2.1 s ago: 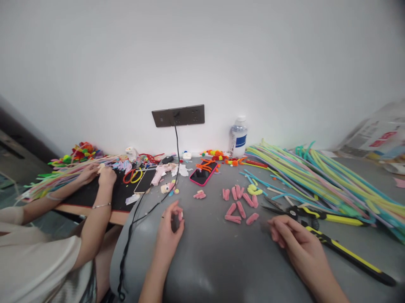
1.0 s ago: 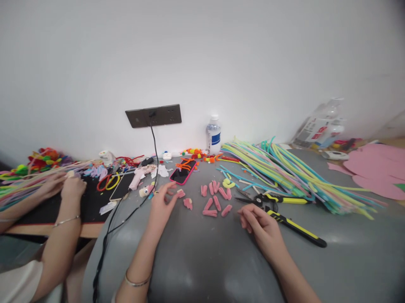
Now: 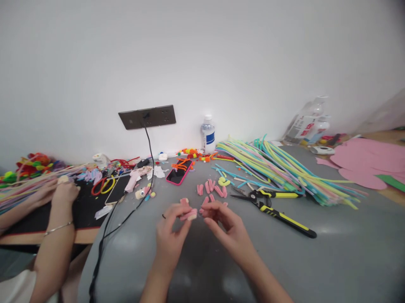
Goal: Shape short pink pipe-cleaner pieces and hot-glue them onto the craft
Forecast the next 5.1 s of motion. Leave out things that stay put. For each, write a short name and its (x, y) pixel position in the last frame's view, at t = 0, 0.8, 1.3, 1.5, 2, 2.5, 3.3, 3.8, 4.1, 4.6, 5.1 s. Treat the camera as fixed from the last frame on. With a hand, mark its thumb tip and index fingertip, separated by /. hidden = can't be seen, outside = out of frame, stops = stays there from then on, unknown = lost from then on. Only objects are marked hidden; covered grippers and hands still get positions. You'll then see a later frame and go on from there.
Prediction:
pink and cream pipe-cleaner piece: (190, 215) (198, 240) (198, 254) (196, 257) (169, 218) (171, 210) (183, 205) (186, 210) (186, 210) (186, 211) (192, 219)
small pink pipe-cleaner piece: (184, 202) (184, 202) (184, 202) (184, 202) (184, 202) (188, 205) (201, 202) (204, 205) (203, 204) (201, 207) (197, 217)
left hand: (189, 215)/(191, 213) (188, 228)/(192, 231) (195, 248)/(195, 251) (194, 251)/(193, 255) (170, 215)/(171, 218) (171, 208)/(172, 210) (182, 201)/(183, 209) (185, 206)/(185, 212) (184, 206)/(183, 214) (184, 206)/(184, 214) (192, 216)/(192, 219)
right hand: (205, 217)/(202, 211) (198, 225)/(196, 232) (193, 239)/(191, 246) (190, 243)/(188, 250) (187, 201)/(185, 200) (184, 203)/(186, 200) (204, 203)/(202, 201) (207, 204)/(206, 202) (202, 202)/(201, 200) (199, 204)/(202, 208) (194, 211)/(201, 212)

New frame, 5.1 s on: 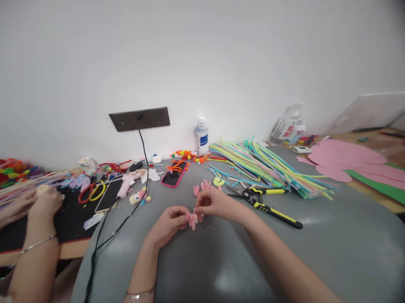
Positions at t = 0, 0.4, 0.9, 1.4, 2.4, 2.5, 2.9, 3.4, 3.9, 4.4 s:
pink and cream pipe-cleaner piece: (192, 221) (192, 223) (190, 215) (177, 194) stops
small pink pipe-cleaner piece: (196, 218) (195, 222) (193, 214) (179, 193) stops
small doll head craft: (136, 197) (136, 197) (136, 197) (136, 197) (116, 190) (123, 186) (181, 172) (190, 174) stops
left hand: (192, 218)/(191, 221) (192, 222)/(190, 224) (188, 212)/(188, 217) (176, 191)/(173, 193) (124, 191)/(112, 191) (130, 188)/(117, 186) (183, 176)/(177, 173) (187, 178)/(183, 174) (187, 172)/(188, 171) (174, 186)/(173, 186)
right hand: (193, 212)/(200, 213) (190, 216)/(196, 214) (191, 205)/(193, 203) (227, 201)/(222, 201) (233, 206)/(227, 207) (233, 207)/(227, 207) (233, 205)/(226, 208) (235, 203)/(228, 207) (236, 205)/(227, 211) (236, 206)/(228, 211)

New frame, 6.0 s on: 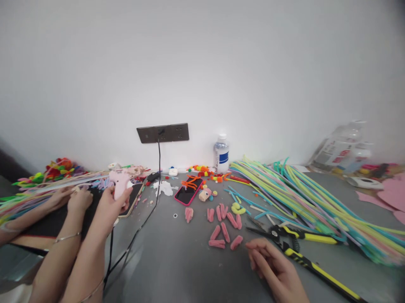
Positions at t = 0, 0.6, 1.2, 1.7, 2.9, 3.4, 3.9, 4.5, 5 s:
pink hot glue gun: (120, 181) (182, 176) (190, 182) (191, 181) (179, 178) (166, 187) (155, 195) (146, 201) (146, 200)
left hand: (133, 186)/(125, 192) (190, 183)/(181, 189) (194, 184)/(182, 197) (197, 185)/(183, 196) (184, 182)/(175, 194) unknown

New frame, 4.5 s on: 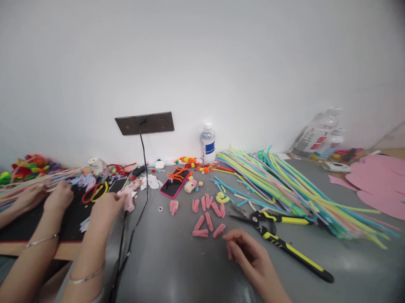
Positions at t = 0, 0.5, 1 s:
left hand: (126, 195)/(122, 203) (159, 211)/(162, 211) (163, 209)/(164, 209)

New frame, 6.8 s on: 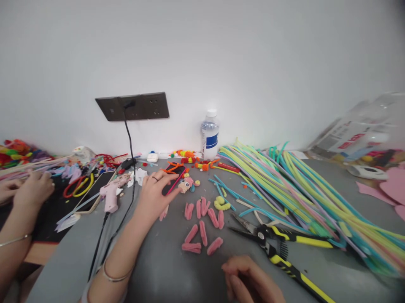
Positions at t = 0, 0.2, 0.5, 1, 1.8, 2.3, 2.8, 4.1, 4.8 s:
folded pink pipe-cleaner piece: (192, 247) (192, 247) (192, 247) (188, 226) (190, 164) (189, 157) (187, 161) (187, 165) (178, 162)
folded pink pipe-cleaner piece: (215, 246) (215, 246) (215, 246) (200, 245) (199, 163) (196, 159) (192, 167) (193, 166) (184, 164)
left hand: (178, 186)/(178, 177) (169, 201)/(174, 195) (183, 255)/(189, 239) (188, 225)/(191, 225) (192, 165)/(192, 163) (189, 154)/(190, 157) (188, 163)/(186, 172) (192, 169)/(190, 167) (187, 165)/(186, 166)

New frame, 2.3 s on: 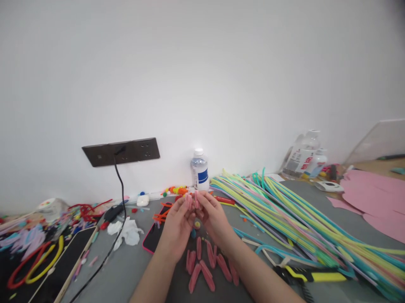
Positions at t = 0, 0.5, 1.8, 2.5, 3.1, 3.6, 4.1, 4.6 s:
folded pink pipe-cleaner piece: (190, 202) (189, 207) (189, 211) (179, 208) (180, 209) (185, 213) (192, 211) (191, 212)
folded pink pipe-cleaner piece: (195, 201) (192, 211) (193, 209) (183, 208) (184, 208) (195, 214) (197, 209) (195, 210)
left hand: (189, 198)/(189, 200) (189, 208)/(187, 219) (194, 214)/(190, 210) (187, 210)/(186, 209) (188, 210)/(186, 214) (193, 213)/(185, 214) (193, 213)/(193, 214) (193, 214)/(193, 211)
right hand: (196, 196)/(197, 203) (193, 206)/(191, 210) (191, 210)/(195, 212) (198, 233)/(199, 235) (193, 223)/(198, 226) (193, 216)/(196, 215) stops

